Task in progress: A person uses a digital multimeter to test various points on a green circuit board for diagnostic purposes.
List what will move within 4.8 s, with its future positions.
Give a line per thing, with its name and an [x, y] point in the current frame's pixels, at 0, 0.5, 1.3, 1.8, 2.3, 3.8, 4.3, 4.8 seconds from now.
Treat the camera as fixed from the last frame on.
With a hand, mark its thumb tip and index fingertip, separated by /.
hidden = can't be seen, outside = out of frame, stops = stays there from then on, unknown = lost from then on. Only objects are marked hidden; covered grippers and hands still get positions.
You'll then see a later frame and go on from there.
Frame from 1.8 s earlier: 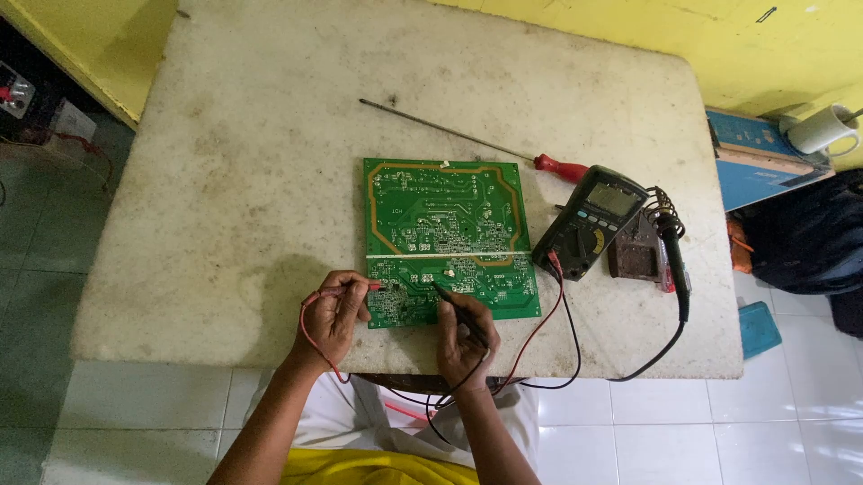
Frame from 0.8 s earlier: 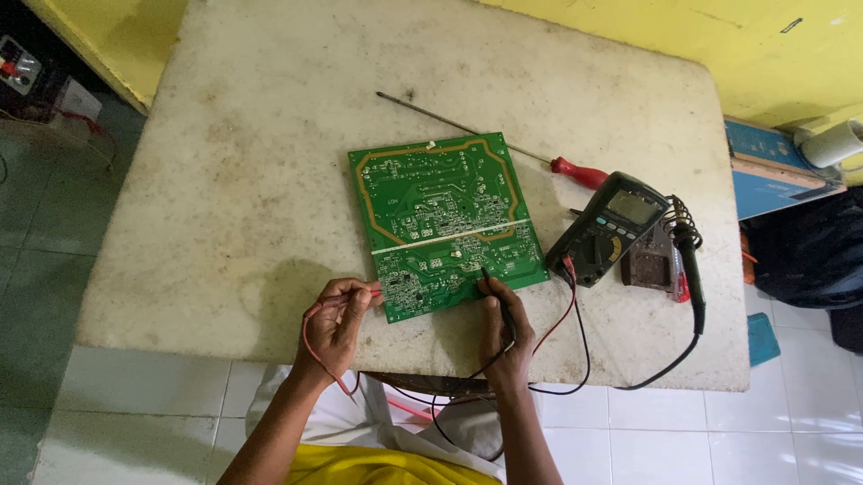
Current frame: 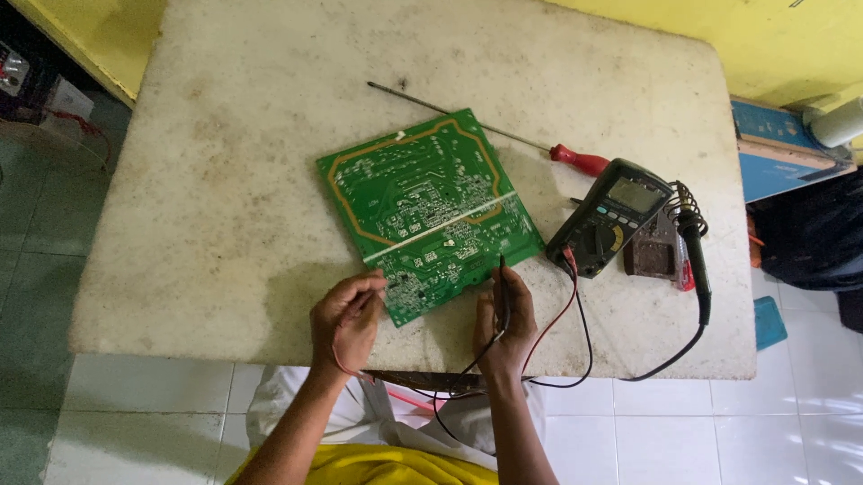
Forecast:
green circuit board: [429, 214] [415, 211] [421, 212] [400, 214] stops
red multimeter probe: [361, 302] [370, 333] [302, 226] [292, 292] [400, 316] [436, 305] stops
black multimeter probe: [503, 291] [523, 300] [520, 306] [526, 271] [520, 338] [501, 314] [494, 312] [492, 309]
left hand: [378, 296]/[380, 285] [393, 312]/[401, 302] [330, 209]/[331, 199] [309, 280]/[311, 270] [421, 305]/[427, 295] [461, 299]/[462, 289] stops
right hand: [482, 295]/[506, 271] [510, 300]/[514, 285] [504, 302]/[511, 297] [513, 270]/[518, 265] [506, 335]/[513, 330] [486, 302]/[495, 305] [479, 302]/[488, 304] [477, 301]/[486, 302]

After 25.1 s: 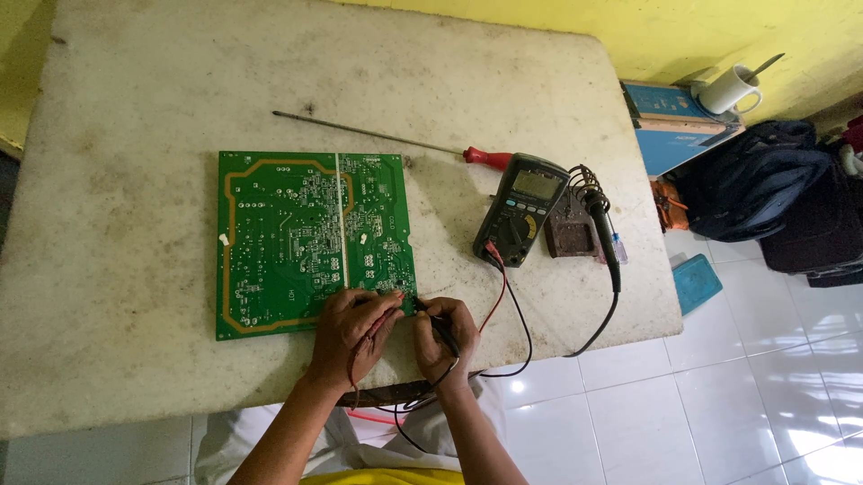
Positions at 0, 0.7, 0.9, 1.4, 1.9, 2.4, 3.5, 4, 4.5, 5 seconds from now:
red multimeter probe: [379, 322] [379, 322] [372, 322] [363, 338] stops
left hand: [397, 312]/[400, 303] [399, 312]/[398, 302] [394, 314]/[396, 303] [388, 328]/[384, 320] [389, 326]/[383, 315] [386, 326]/[386, 318] [386, 328]/[386, 319] [386, 327]/[383, 320] [385, 328]/[382, 322] [384, 328]/[385, 312]

